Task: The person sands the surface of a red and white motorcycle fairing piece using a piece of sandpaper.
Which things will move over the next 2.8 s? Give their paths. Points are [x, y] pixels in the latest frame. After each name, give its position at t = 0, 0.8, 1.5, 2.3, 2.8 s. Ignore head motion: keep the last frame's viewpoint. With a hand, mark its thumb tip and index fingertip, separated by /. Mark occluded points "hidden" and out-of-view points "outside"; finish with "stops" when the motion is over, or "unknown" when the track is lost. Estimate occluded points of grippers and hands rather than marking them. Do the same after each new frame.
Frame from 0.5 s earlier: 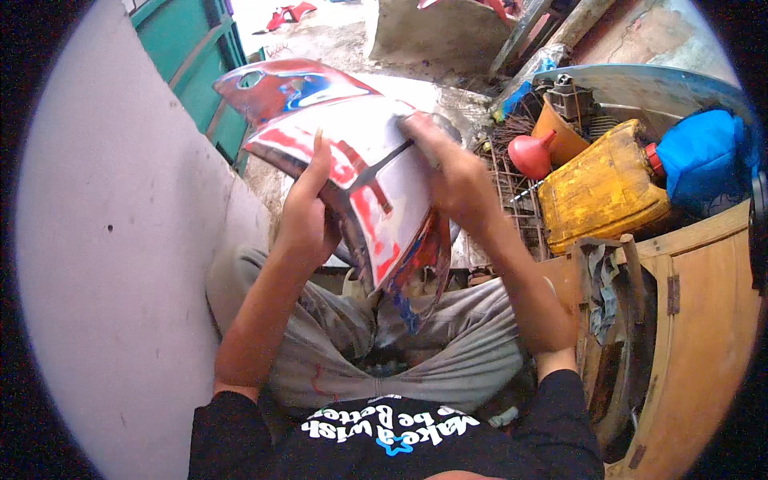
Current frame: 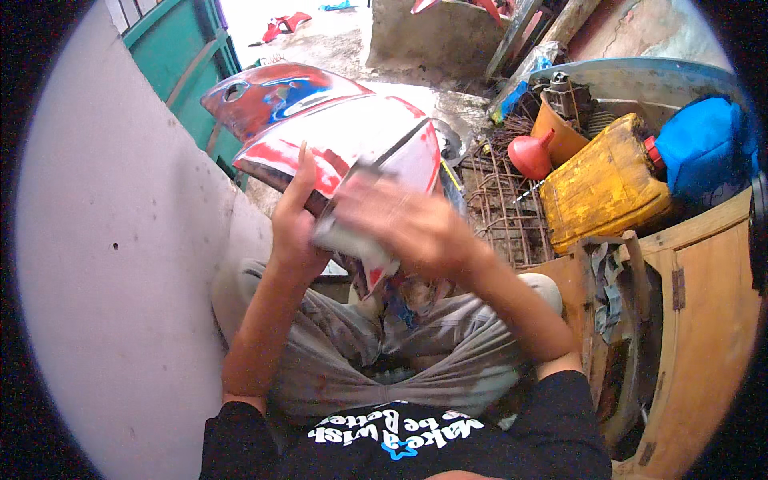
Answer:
grey piece of sandpaper: [352, 222] [419, 118] [411, 130] [395, 150] [389, 155]
left hand: [299, 154]/[341, 140] [296, 157]/[340, 150] [296, 157]/[348, 146] [289, 149]/[339, 139] [283, 148]/[331, 138]
right hand: [380, 228]/[351, 202] [429, 151]/[421, 117] [416, 162]/[405, 124] [386, 227]/[371, 190] [403, 202]/[395, 192]

